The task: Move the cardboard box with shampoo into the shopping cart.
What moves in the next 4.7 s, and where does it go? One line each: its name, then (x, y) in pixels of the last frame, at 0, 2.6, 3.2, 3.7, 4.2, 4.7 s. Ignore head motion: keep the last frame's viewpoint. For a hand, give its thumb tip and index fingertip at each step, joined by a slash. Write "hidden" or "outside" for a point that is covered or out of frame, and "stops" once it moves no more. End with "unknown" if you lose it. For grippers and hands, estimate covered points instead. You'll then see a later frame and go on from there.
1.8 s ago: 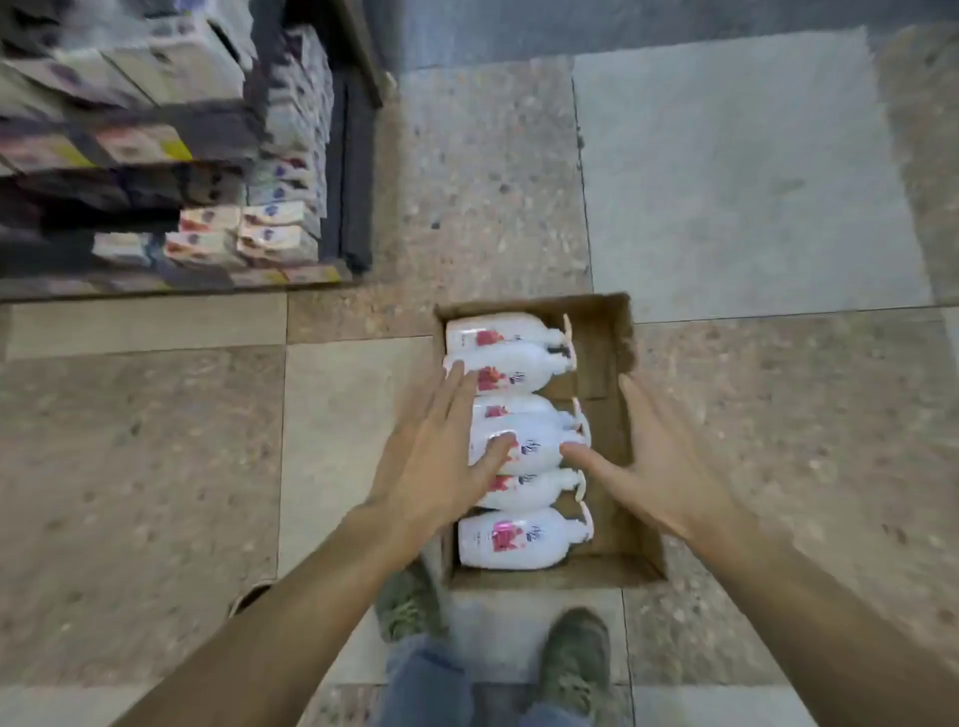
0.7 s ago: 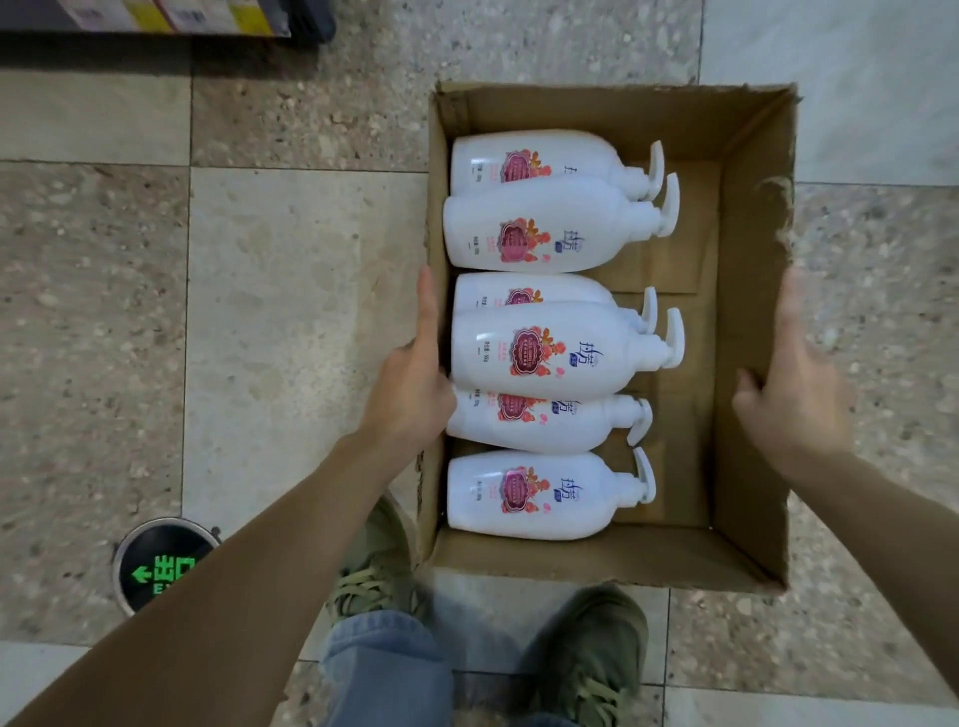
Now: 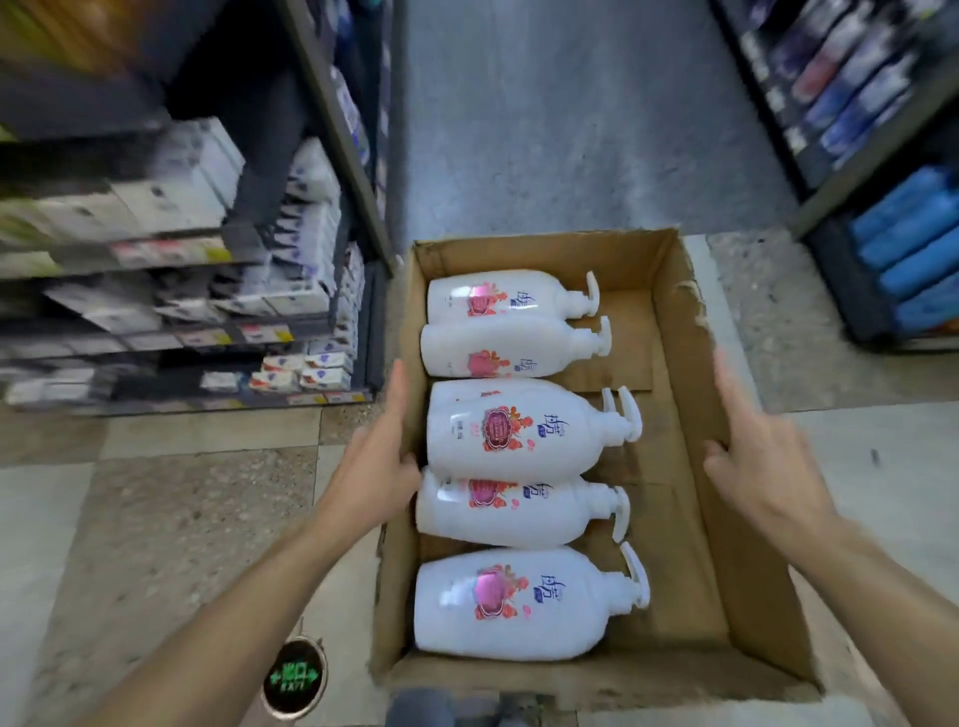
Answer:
open cardboard box: (577, 472) hidden outside outside outside outside

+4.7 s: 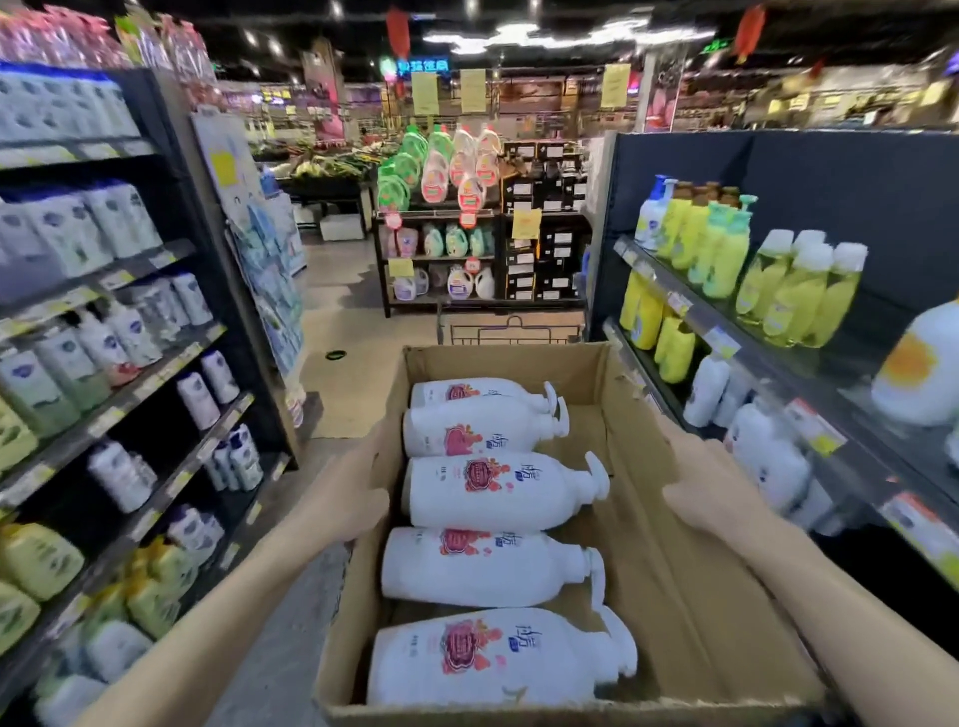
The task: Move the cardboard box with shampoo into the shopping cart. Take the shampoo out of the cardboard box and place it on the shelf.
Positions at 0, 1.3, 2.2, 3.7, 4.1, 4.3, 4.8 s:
open cardboard box: (547, 532) (517, 404) (511, 472) (509, 490) stops
white shampoo pump bottle: (477, 427) (477, 427) (477, 427) (501, 480) (502, 471) (510, 447) (560, 417)
white shampoo pump bottle: (494, 489) (494, 489) (494, 489) (503, 515) (512, 504) (523, 479) (577, 455)
left hand: (383, 490)/(388, 402) (477, 410)/(471, 383) (473, 468)/(474, 445) (501, 479)/(503, 466) (505, 468)/(510, 452) (512, 440)/(519, 430) (553, 409)/(573, 394)
right hand: (675, 465)/(636, 390) (555, 409)/(566, 382) (551, 484)/(558, 455) (503, 482)/(520, 510) (507, 474)/(530, 492) (513, 453)/(541, 461) (555, 430)/(599, 441)

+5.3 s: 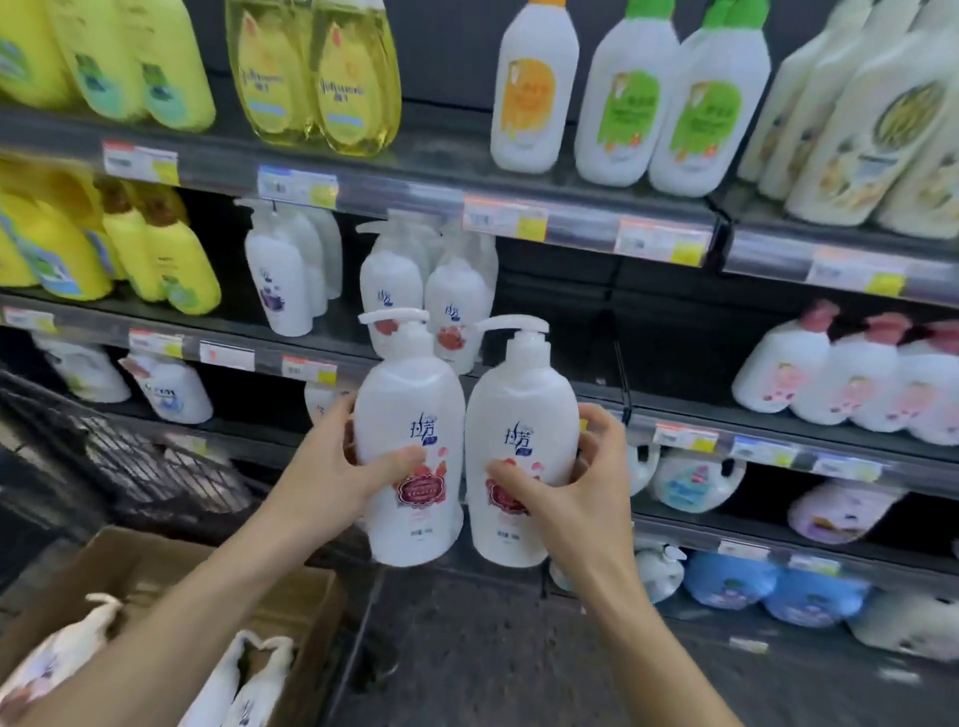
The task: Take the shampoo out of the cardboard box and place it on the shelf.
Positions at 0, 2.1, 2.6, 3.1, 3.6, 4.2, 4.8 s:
white shampoo pump bottle: (411, 450) (549, 359) (561, 339) (552, 304) (543, 279) (549, 275) (551, 286)
white shampoo pump bottle: (521, 453) (605, 285) stops
left hand: (421, 455)/(396, 402) (548, 379)/(548, 337) (563, 355)/(553, 320) (557, 308)/(543, 288) (548, 289)/(538, 269) (563, 277)/(539, 260) (513, 371)/(498, 338)
right hand: (491, 469)/(562, 408) (591, 295)/(630, 269) (626, 332)/(650, 318) (624, 398)/(645, 367) (620, 395)/(641, 395) (623, 394)/(639, 395) (528, 392)/(548, 352)

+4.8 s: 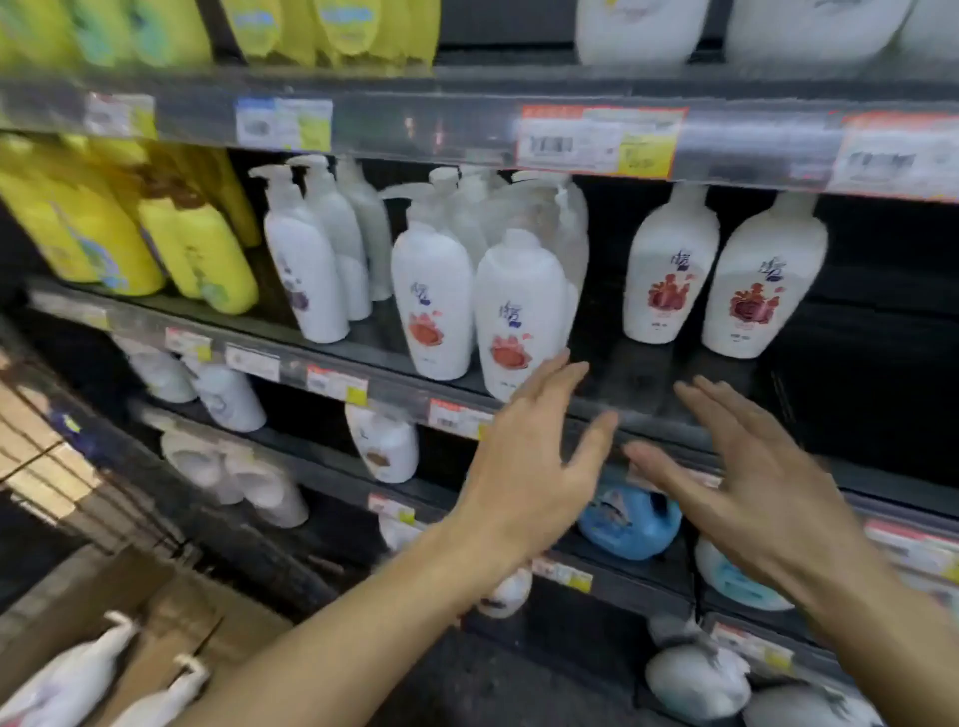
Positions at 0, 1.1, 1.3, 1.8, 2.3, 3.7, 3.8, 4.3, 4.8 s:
white shampoo pump bottle: (67, 682) (67, 682) (67, 682) (43, 714) (24, 718) hidden hidden (817, 412) (942, 376)
white shampoo pump bottle: (157, 705) (157, 705) (157, 705) outside outside hidden hidden (843, 418) (796, 297)
left hand: (610, 409)/(587, 351) outside (29, 704)/(35, 673) (69, 716)/(94, 632) outside/(75, 652) unknown
right hand: (636, 451)/(673, 379) (35, 717)/(131, 694) outside/(155, 725) outside/(196, 701) outside/(166, 685) unknown

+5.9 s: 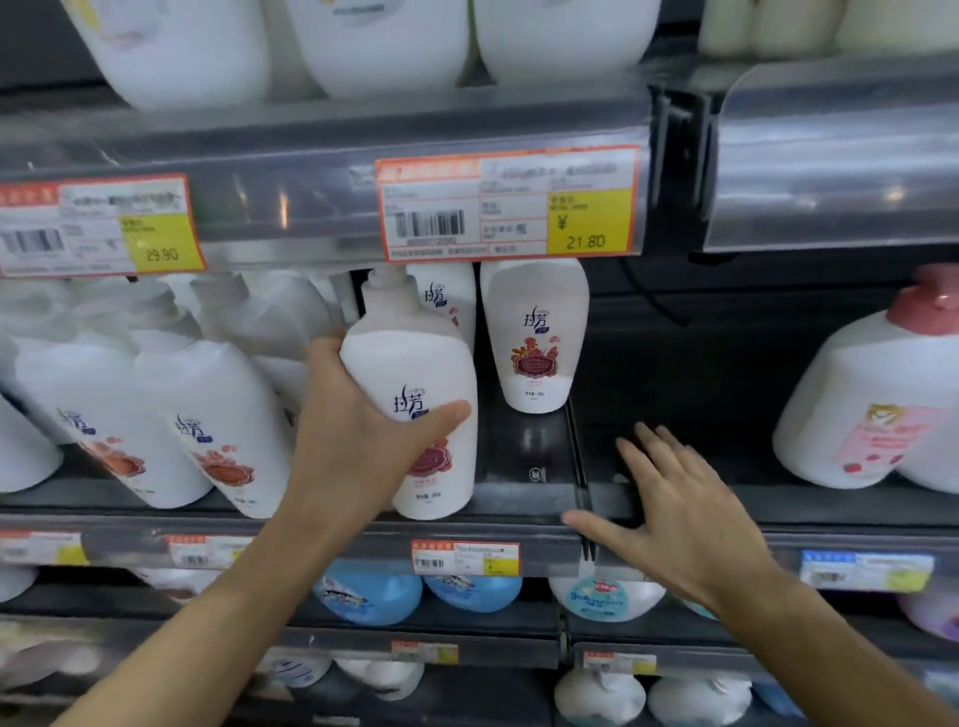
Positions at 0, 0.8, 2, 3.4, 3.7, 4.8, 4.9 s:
white shampoo pump bottle: (415, 405) (431, 332) (415, 333) stops
left hand: (466, 413)/(375, 339) (474, 346)/(375, 286) unknown

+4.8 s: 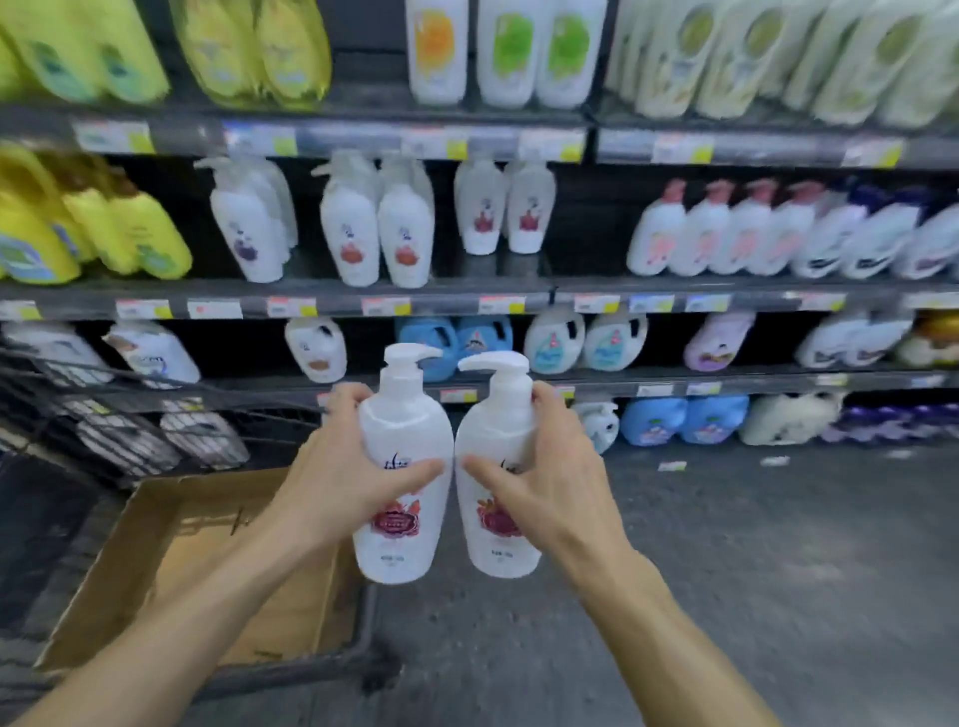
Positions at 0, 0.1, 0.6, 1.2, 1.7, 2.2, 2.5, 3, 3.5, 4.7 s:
white shampoo pump bottle: (402, 477) (479, 449) (575, 301) (508, 255) (499, 277) (506, 270) (500, 257) (486, 225) (484, 221) (494, 212)
white shampoo pump bottle: (499, 477) (596, 457) (664, 298) (548, 244) (532, 234) (529, 220) stops
left hand: (446, 464)/(384, 401) (523, 439)/(454, 367) (608, 293)/(550, 245) (529, 252)/(490, 220) (515, 269)/(484, 241) (521, 264)/(492, 237) (517, 251)/(485, 223) (507, 218)/(470, 195) (503, 216)/(470, 189) (511, 233)/(503, 224)
right hand: (469, 459)/(514, 393) (552, 435)/(601, 365) (629, 294)/(667, 240) (529, 249)/(544, 210) (521, 220)/(536, 189) (517, 211)/(541, 175) (529, 252)/(560, 222) (543, 285)/(563, 265) (542, 285)/(563, 265) (524, 212)/(540, 180)

